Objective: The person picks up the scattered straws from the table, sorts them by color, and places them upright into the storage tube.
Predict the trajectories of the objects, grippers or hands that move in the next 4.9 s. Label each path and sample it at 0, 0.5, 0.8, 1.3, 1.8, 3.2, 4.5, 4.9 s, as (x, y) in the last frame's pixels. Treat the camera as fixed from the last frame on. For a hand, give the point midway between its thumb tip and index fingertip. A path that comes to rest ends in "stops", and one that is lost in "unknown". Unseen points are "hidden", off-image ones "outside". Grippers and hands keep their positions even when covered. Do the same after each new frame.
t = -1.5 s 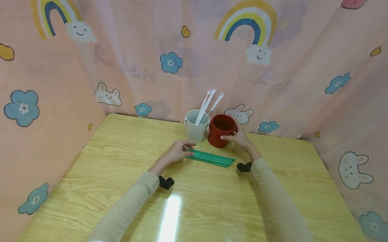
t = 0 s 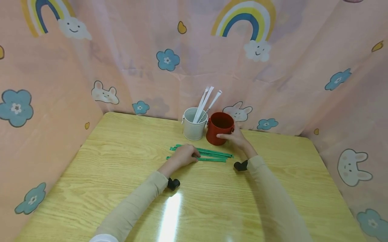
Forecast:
green wrapped straw: (196, 159) (195, 159) (198, 154) (199, 141) (205, 127) (219, 99) (231, 113) (233, 123)
left hand: (205, 158) (204, 157) (201, 153) (203, 143) (210, 128) (224, 102) (232, 115) (229, 117)

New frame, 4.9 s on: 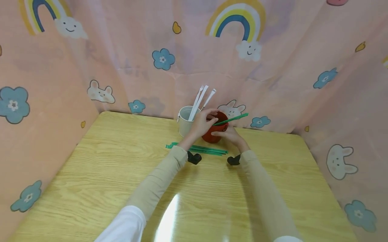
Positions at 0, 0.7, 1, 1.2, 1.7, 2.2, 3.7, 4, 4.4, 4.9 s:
green wrapped straw: (199, 147) (199, 147) (199, 147) (199, 147) (199, 147) (199, 147) (197, 143) (196, 143) (197, 137) (201, 128)
left hand: (223, 114) (217, 124) (214, 132) (211, 136) (205, 140) (203, 144) (200, 144) (196, 142) (196, 139) (200, 131)

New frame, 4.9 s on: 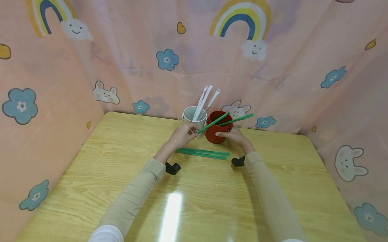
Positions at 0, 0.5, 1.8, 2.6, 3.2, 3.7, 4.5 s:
green wrapped straw: (205, 128) (213, 125) (221, 99) (226, 110) (234, 118) (234, 121) (234, 121)
left hand: (204, 132) (213, 129) (226, 104) (229, 113) (232, 121) (229, 121) (216, 131)

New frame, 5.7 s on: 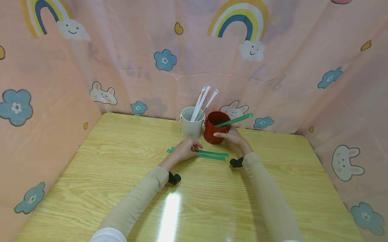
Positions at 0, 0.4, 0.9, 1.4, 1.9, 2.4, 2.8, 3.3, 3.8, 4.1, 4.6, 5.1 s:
green wrapped straw: (196, 155) (196, 155) (195, 156) (195, 156) (193, 157) (192, 151) (196, 141) (203, 129) (214, 116) (218, 107) (221, 99) (224, 105)
left hand: (206, 151) (206, 153) (205, 153) (204, 155) (202, 155) (199, 151) (202, 141) (210, 128) (220, 115) (223, 108) (226, 102) (230, 105)

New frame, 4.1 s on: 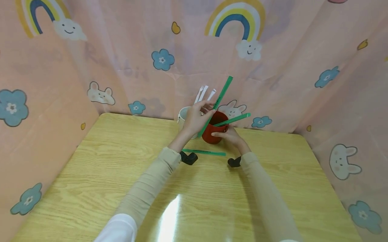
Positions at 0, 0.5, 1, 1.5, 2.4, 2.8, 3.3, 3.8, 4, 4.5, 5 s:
green wrapped straw: (215, 107) (219, 98) (222, 105) (222, 113) (229, 121) stops
left hand: (221, 108) (223, 101) (227, 105) (228, 113) (228, 121) (214, 132) (204, 147) (202, 150) stops

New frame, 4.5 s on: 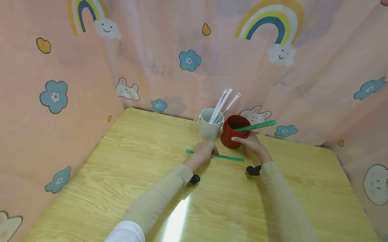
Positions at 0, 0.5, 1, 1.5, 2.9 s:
green wrapped straw: (215, 156) (215, 155) (213, 156) (211, 142) (245, 111)
left hand: (221, 154) (221, 154) (219, 155) (213, 143) (249, 113)

